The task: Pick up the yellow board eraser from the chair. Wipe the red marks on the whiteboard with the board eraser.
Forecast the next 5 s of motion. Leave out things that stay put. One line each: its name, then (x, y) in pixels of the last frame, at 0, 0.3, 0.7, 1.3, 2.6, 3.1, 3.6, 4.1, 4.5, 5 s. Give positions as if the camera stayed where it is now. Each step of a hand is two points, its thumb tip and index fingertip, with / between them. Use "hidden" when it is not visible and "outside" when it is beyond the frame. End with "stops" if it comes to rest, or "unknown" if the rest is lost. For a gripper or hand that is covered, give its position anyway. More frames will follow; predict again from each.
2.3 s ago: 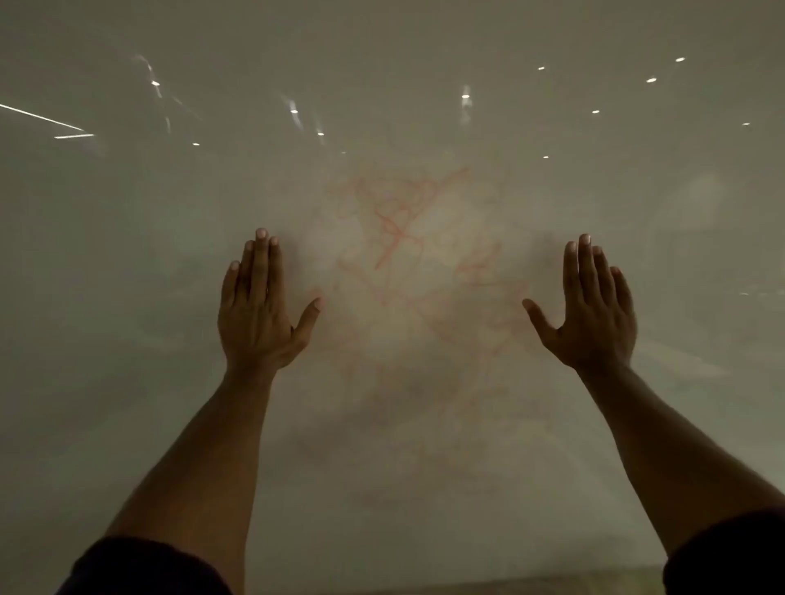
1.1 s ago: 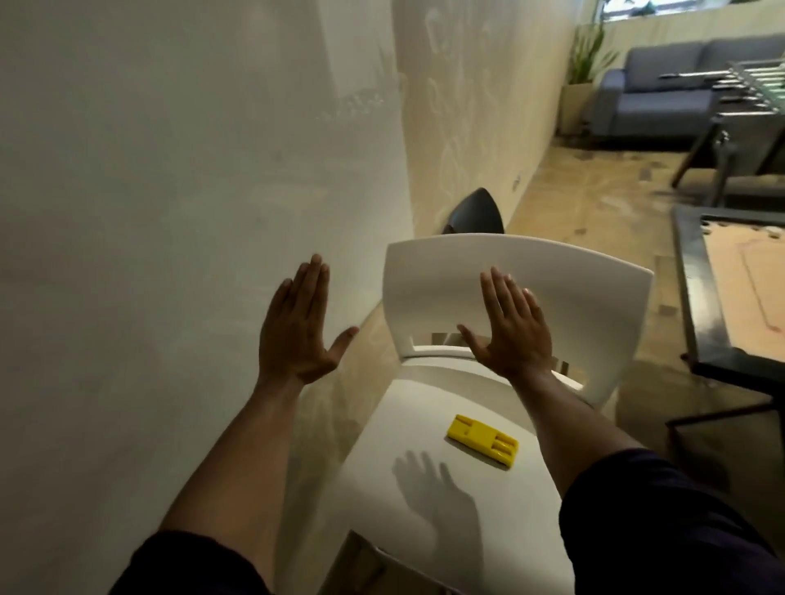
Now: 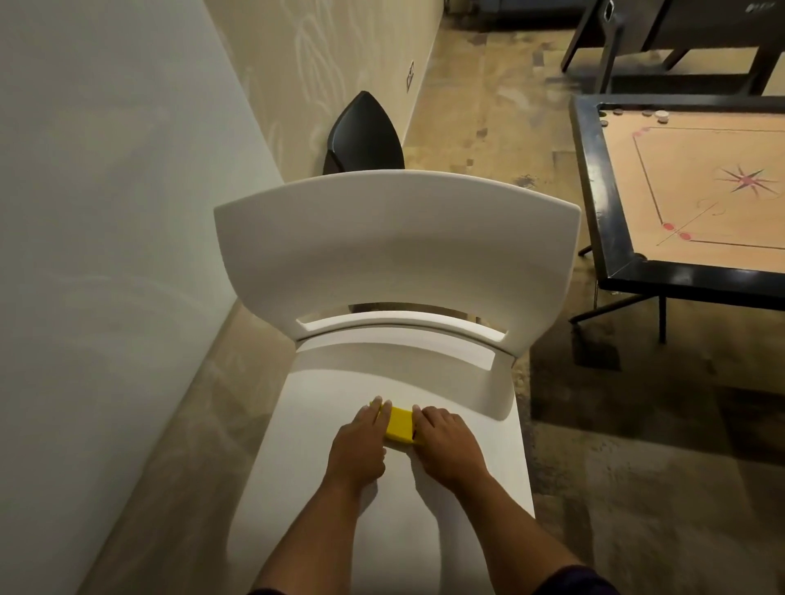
yellow board eraser: (401, 426) (396, 441) (334, 453) outside hidden hidden hidden hidden hidden hidden
left hand: (386, 439)/(387, 391) (383, 451)/(381, 417) (320, 472)/(314, 429) outside unknown
right hand: (412, 451)/(416, 414) (410, 469)/(407, 436) (341, 476)/(346, 431) (54, 508)/(11, 441) unknown

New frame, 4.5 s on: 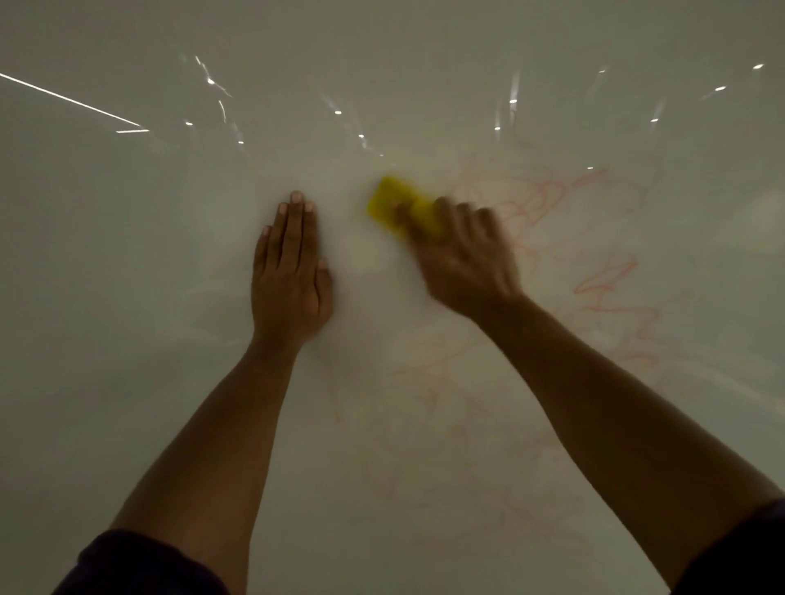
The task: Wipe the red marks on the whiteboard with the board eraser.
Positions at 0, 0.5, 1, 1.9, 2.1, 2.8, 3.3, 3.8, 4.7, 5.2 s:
yellow board eraser: (421, 217) (566, 122) (455, 147) (542, 207) (585, 188) (515, 259) (660, 214) (682, 172) (620, 295) (750, 200)
left hand: (310, 254)/(294, 206) (348, 211)/(345, 144) (349, 209)/(344, 144) (399, 202)/(396, 138) (406, 200)/(407, 136) (413, 194)/(407, 128) (499, 200)/(521, 131) (505, 196)/(526, 129) (528, 208)/(553, 149) (526, 207)/(553, 147)
right hand: (432, 232)/(412, 189) (547, 157)/(568, 93) (464, 175)/(440, 127) (574, 208)/(563, 174) (560, 232)/(551, 193) (524, 271)/(498, 244) (675, 237)/(689, 189) (668, 199)/(684, 150) (645, 288)/(639, 247) (720, 224)/(752, 171)

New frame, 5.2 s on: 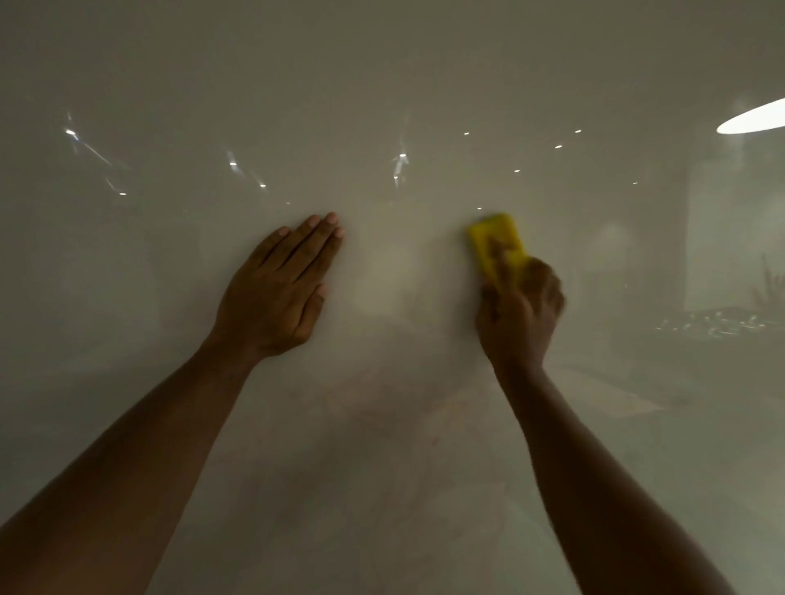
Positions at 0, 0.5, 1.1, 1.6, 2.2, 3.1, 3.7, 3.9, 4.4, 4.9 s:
yellow board eraser: (502, 259) (464, 346) (492, 355) (488, 392) (535, 370) (321, 421) (403, 313) (288, 451) (286, 401) (235, 376)
left hand: (317, 277)/(329, 221) (324, 279)/(330, 222) (381, 295)/(400, 249) (383, 294)/(402, 247) (374, 299)/(393, 253) (301, 301)/(319, 253) (247, 307)/(258, 256) (236, 310)/(244, 259) (219, 317)/(226, 262) (148, 336)/(150, 282)
right hand: (488, 279)/(496, 236) (443, 380)/(436, 342) (494, 383)/(510, 350) (479, 418)/(497, 381) (506, 389)/(542, 367) (365, 414)/(342, 383) (372, 359)/(371, 325) (323, 431)/(295, 418) (307, 417)/(272, 393) (249, 417)/(206, 389)

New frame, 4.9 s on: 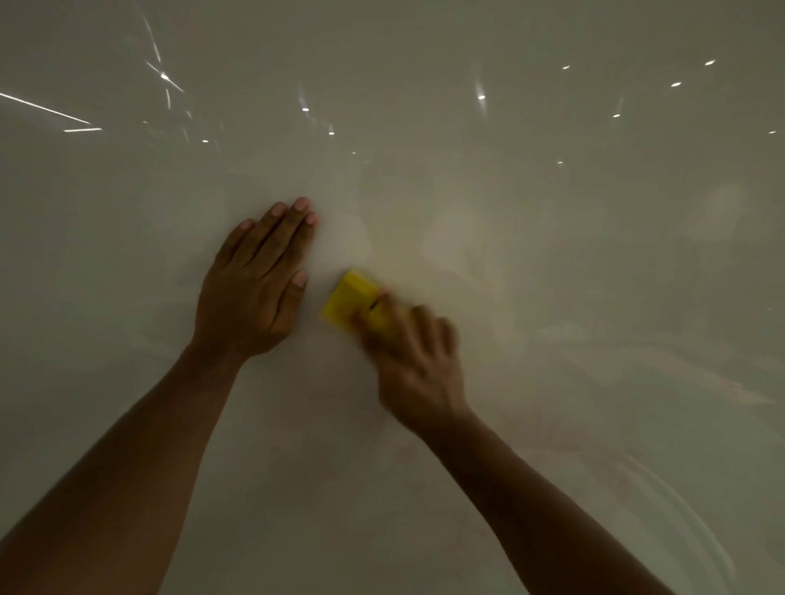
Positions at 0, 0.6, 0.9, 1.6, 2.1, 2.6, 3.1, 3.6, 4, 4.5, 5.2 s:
yellow board eraser: (372, 313) (357, 380) (320, 354) (329, 384) (319, 436) (341, 468) (410, 399) (391, 463) (438, 464) (450, 446) (335, 564)
left hand: (292, 265)/(296, 209) (276, 270)/(275, 215) (242, 277)/(222, 224) (222, 304)/(200, 254) (228, 324)/(196, 276) (257, 358)/(229, 312) (276, 392)/(252, 348) (287, 400)/(261, 353) (307, 411)/(286, 365) (326, 394)/(293, 351) (315, 399)/(311, 350)
right hand: (383, 355)/(346, 322) (387, 372)/(339, 356) (339, 385)/(300, 355) (322, 421)/(288, 391) (318, 457)/(288, 437) (359, 465)/(323, 448) (411, 432)/(382, 394) (383, 512)/(357, 500) (441, 499)/(404, 486) (468, 464)/(437, 448) (330, 577)/(315, 570)

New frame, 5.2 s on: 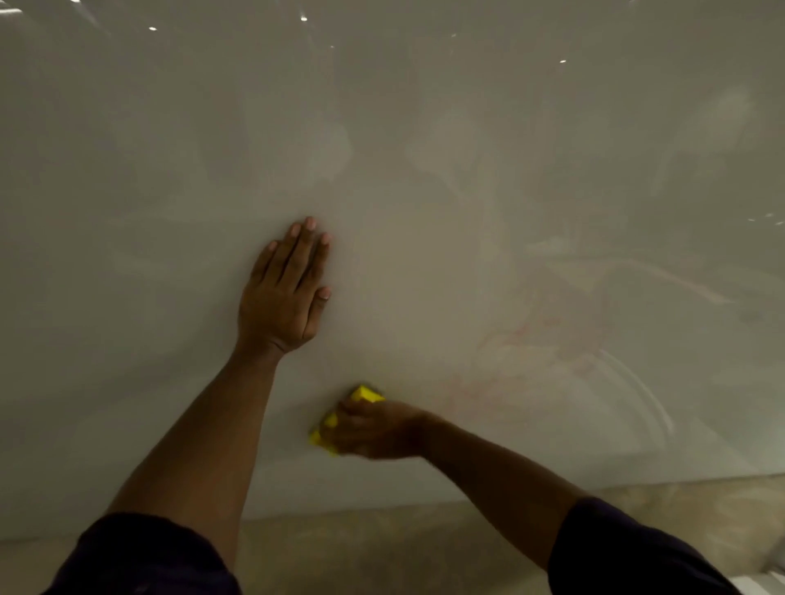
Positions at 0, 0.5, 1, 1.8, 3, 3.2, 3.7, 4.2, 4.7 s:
yellow board eraser: (346, 418) (440, 387) (463, 359) (469, 376) (636, 320) (518, 382) (533, 367) (519, 382) (497, 381)
left hand: (319, 279)/(313, 229) (330, 291)/(338, 248) (396, 296)/(413, 248) (463, 284)/(485, 232) (494, 291)/(508, 243) stops
right hand: (343, 427)/(330, 424) (449, 403)/(424, 397) (487, 360)/(456, 347) (486, 383)/(464, 367) (609, 347)/(612, 313) (533, 395)/(511, 376) (544, 392)/(526, 358) (523, 410)/(515, 374) (497, 406)/(482, 375)

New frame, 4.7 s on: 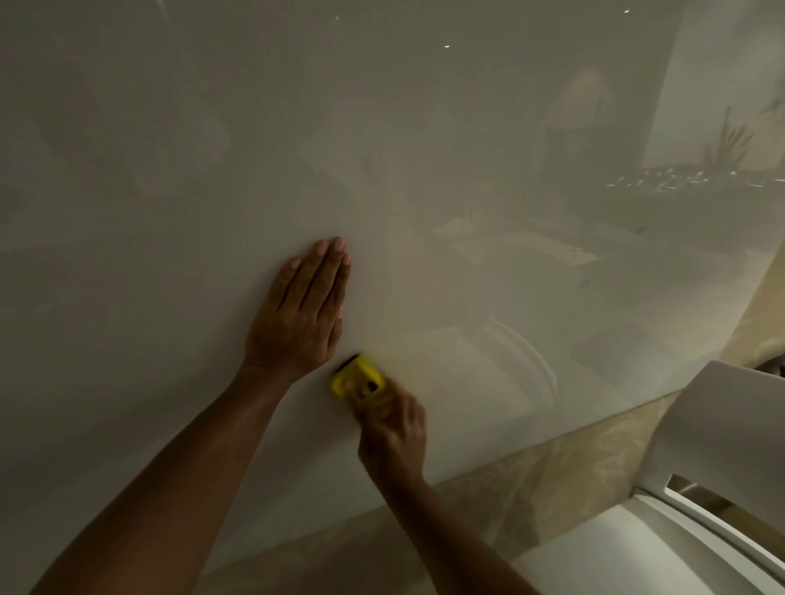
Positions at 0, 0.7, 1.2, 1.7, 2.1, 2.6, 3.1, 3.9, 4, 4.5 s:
yellow board eraser: (367, 389) (351, 421) (346, 400) (449, 396) (417, 414) (380, 442) (403, 458) (247, 490) (278, 489) (220, 510)
left hand: (335, 300)/(336, 247) (335, 300)/(337, 249) (338, 299)/(342, 250) (334, 300)/(339, 250) (329, 298)/(336, 251) (350, 314)/(369, 271) (299, 360)/(337, 332) (289, 365)/(331, 339) (276, 374)/(317, 345) (234, 399)/(261, 366)
right hand: (371, 415)/(348, 387) (371, 425)/(338, 410) (355, 421)/(335, 398) (428, 417)/(435, 389) (431, 429)/(422, 397) (356, 443)/(386, 427) (387, 453)/(420, 448) (250, 512)/(243, 502) (276, 506)/(278, 503) (211, 527)/(222, 524)

